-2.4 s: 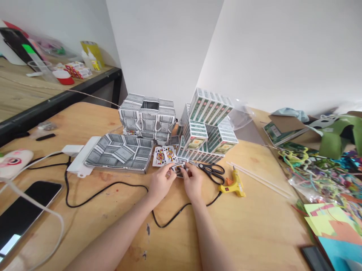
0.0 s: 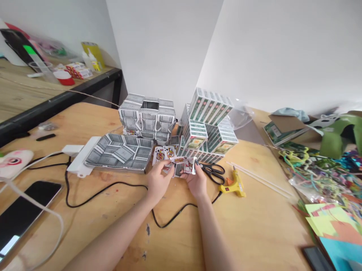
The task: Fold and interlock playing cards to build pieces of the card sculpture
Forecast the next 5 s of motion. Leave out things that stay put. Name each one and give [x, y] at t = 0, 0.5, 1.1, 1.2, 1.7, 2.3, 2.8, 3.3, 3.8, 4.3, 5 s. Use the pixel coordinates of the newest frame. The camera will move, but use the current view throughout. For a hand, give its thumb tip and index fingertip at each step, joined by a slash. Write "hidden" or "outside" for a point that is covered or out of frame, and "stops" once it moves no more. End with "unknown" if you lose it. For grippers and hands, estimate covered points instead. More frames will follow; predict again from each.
folded playing card piece: [182, 166] [181, 169] [179, 171] [179, 171] [177, 170] [177, 172] [177, 173] [177, 172] [177, 171] [180, 168] [177, 164]
left hand: [172, 168]/[171, 164] [180, 178]/[182, 175] [176, 181]/[176, 180] [176, 181]/[175, 180] [175, 178]/[176, 176] [175, 180]/[174, 180] [175, 181]/[174, 182] [176, 181]/[175, 182] [177, 179]/[178, 181] [180, 179]/[178, 180] [178, 169]/[178, 158]
right hand: [195, 164]/[188, 163] [187, 166]/[186, 160] [184, 169]/[183, 161] [184, 169]/[183, 162] [178, 172]/[178, 162] [180, 171]/[176, 167] [181, 170]/[178, 167] [181, 169]/[178, 167] [180, 172]/[180, 167] [184, 171]/[188, 160] [178, 175]/[185, 158]

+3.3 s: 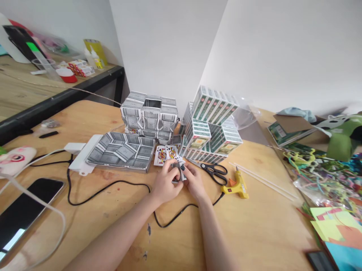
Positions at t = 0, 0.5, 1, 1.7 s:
folded playing card piece: [179, 172] [179, 171] [183, 168] [179, 164]
left hand: [178, 181]/[177, 182] [179, 179]/[180, 181] [182, 179]/[180, 180] [181, 169]/[180, 157]
right hand: [183, 168]/[180, 167] [182, 172]/[182, 167] [186, 171]/[191, 160] [180, 175]/[187, 157]

